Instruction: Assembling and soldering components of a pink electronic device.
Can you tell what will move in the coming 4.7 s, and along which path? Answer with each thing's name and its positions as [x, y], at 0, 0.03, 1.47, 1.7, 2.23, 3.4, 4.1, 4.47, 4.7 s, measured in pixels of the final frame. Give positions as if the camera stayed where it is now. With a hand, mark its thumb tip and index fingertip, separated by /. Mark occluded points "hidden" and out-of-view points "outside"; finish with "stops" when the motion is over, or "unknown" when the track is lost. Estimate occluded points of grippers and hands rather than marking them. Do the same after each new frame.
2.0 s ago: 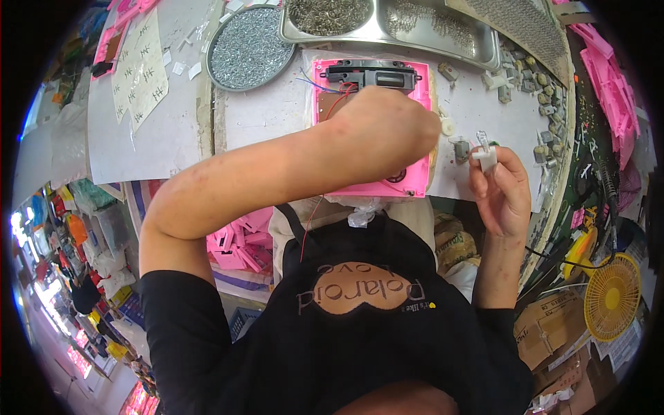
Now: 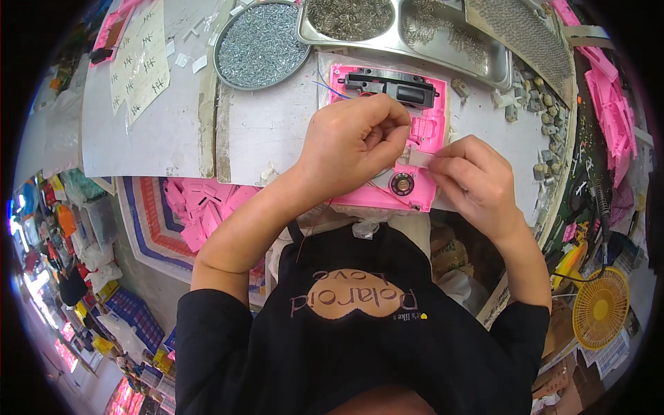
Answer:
small grey metal motor: hidden hidden hidden hidden [522, 172] [525, 179] [510, 170] [450, 196] [443, 192]
left hand: [398, 128]/[397, 125] [398, 128]/[397, 126] [390, 139]/[391, 130] [386, 156]/[395, 154] [493, 179]/[508, 152] [514, 34]/[503, 21] [418, 212]/[428, 204] [423, 211]/[429, 183] [424, 212]/[427, 180]
right hand: [435, 174]/[438, 167] [434, 174]/[438, 167] [487, 185]/[495, 173] [560, 181]/[564, 176] [534, 178]/[525, 162] [517, 192]/[528, 167] [504, 185]/[504, 155] [453, 217]/[438, 170] [444, 214]/[429, 167]

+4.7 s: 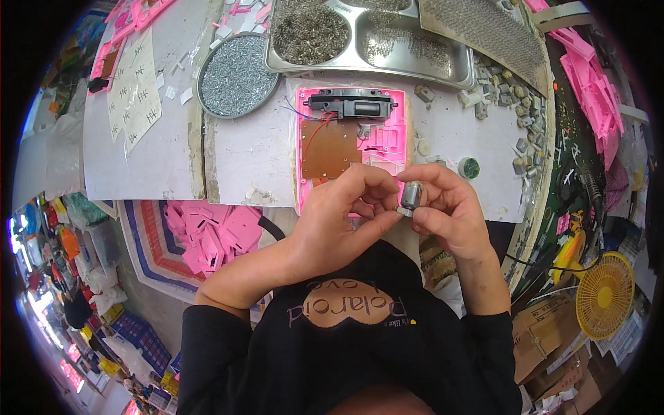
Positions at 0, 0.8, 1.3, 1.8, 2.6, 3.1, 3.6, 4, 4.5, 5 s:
small grey metal motor: [411, 195] [400, 232] [403, 199] [406, 198] [396, 147] [391, 137] hidden hidden hidden [389, 138]
thin blue and yellow wire pair: [304, 115] [304, 115] [304, 115] [304, 115] [304, 115] [336, 145] [327, 145] [336, 136] [367, 126] [386, 128]
left hand: [394, 216]/[391, 185] [384, 223]/[386, 207] [378, 197]/[377, 186] [378, 202]/[378, 191] [330, 175]/[331, 157] [327, 164]/[328, 156] [320, 159]/[320, 144] [311, 170]/[309, 138] [317, 126]/[318, 113] [370, 136]/[373, 126]
right hand: [412, 217]/[396, 173] [397, 245]/[401, 220] [399, 212]/[404, 185] [407, 209]/[410, 180] [403, 160]/[399, 136] [400, 150]/[398, 129] [354, 135]/[346, 126] [365, 132]/[359, 122] [387, 135]/[391, 123] [389, 137]/[398, 127]

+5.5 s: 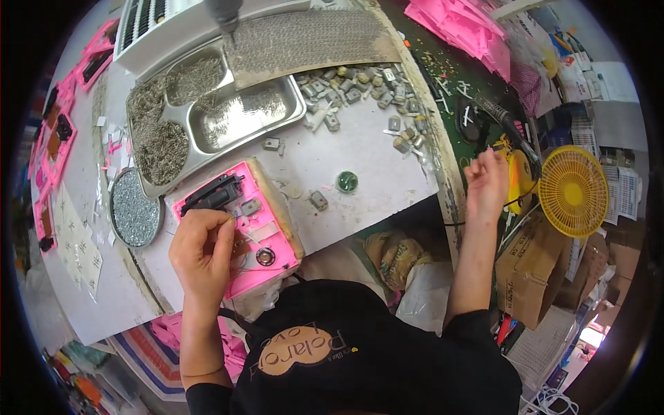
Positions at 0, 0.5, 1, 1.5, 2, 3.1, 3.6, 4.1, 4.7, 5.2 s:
black-handled soldering iron: [523, 143] [516, 148] [319, 227] [309, 226] [319, 227] [302, 217] [304, 218] [298, 220] [306, 219] [323, 213]
left hand: [227, 222]/[225, 221] [248, 220]/[241, 218] [250, 221]/[245, 218] [250, 219]/[244, 217] [251, 220]/[245, 216] [249, 218]/[246, 209] [250, 217]/[248, 211] [251, 219]/[247, 214] [251, 218]/[247, 214] [225, 227]/[205, 213]
right hand: [488, 153]/[491, 152] [541, 190]/[533, 192] [330, 234]/[339, 213] [319, 234]/[332, 211] [333, 233]/[344, 210] [316, 224]/[326, 202] [319, 224]/[330, 203] [311, 225]/[320, 204] [320, 224]/[330, 202] [336, 215]/[347, 195]

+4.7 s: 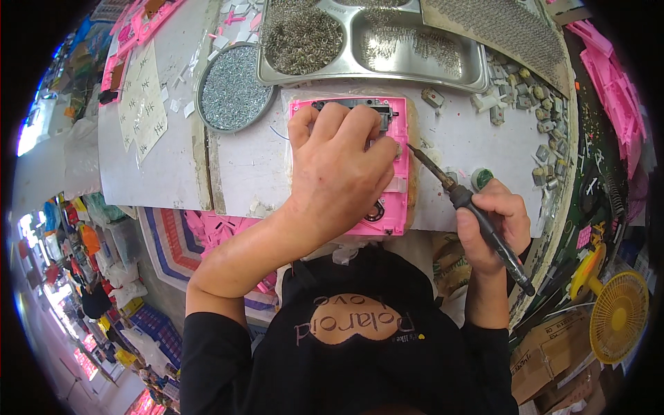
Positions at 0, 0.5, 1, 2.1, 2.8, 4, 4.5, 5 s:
black-handled soldering iron: [469, 205] [486, 207] [487, 196] [428, 116] [396, 108] [424, 194] [429, 193] [423, 184]
thin red and blue wire pair: hidden hidden [327, 132] [353, 140] [347, 133] [337, 143] stops
left hand: [379, 161]/[382, 155] [348, 156]/[337, 130] [303, 154]/[301, 144] [350, 142]/[349, 135] [346, 139]/[341, 136] stops
right hand: [455, 210]/[478, 196] [473, 211]/[496, 198] [477, 203]/[500, 189] [392, 164]/[425, 96] [367, 146]/[379, 91] [414, 204]/[424, 187] [421, 204]/[428, 187] [419, 193]/[421, 174]

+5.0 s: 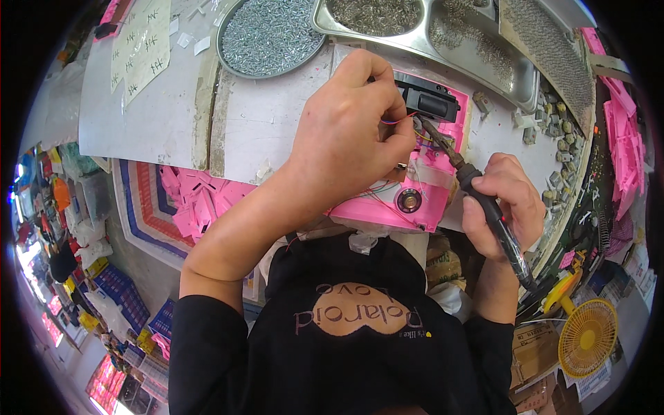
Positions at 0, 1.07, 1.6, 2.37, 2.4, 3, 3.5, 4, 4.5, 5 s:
black-handled soldering iron: [475, 188] [495, 209] [513, 217] [518, 171] [511, 169] [530, 248] [496, 232] [490, 227] [502, 230] [515, 233]
left hand: [400, 123]/[393, 115] [398, 116]/[391, 112] [396, 115]/[390, 110] [420, 178]/[430, 170] [419, 179]/[429, 172] [401, 179]/[408, 174] [400, 181]/[403, 175] [394, 182]/[403, 177] [392, 182]/[400, 177] [402, 181]/[411, 177]
right hand: [465, 195]/[480, 179] [482, 217]/[505, 198] [499, 227]/[522, 207] [492, 194]/[516, 169] [483, 186]/[506, 159] [517, 259]/[529, 233] [479, 236]/[487, 218] [474, 234]/[481, 214] [488, 241]/[497, 220] [502, 244]/[513, 218]

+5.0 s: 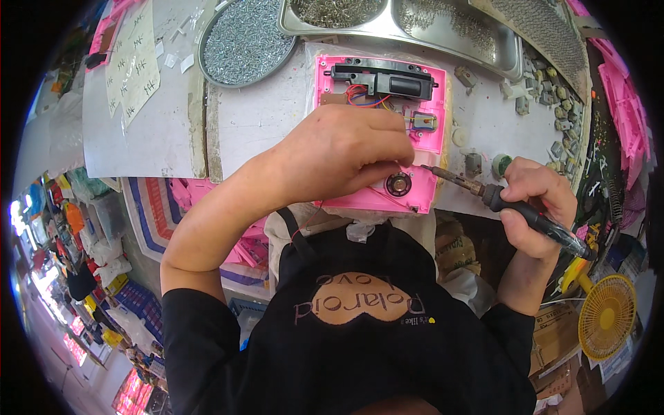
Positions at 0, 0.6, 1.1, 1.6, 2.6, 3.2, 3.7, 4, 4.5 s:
black-handled soldering iron: [508, 205] [485, 202] [484, 202] [596, 250] [623, 220] [623, 220] [623, 220] hidden hidden
left hand: [390, 166]/[397, 160] [385, 169]/[391, 163] [383, 171]/[392, 164] [373, 175]/[382, 164] [372, 164]/[392, 150] [399, 144]/[417, 123] [393, 150]/[410, 125] [387, 151]/[408, 131] [396, 127]/[414, 114]
right hand: [500, 220]/[509, 191] [475, 214]/[482, 192] [475, 213]/[481, 190] [602, 259]/[603, 245] [471, 147]/[476, 138] [435, 125]/[448, 129] [431, 145]/[439, 138] unknown

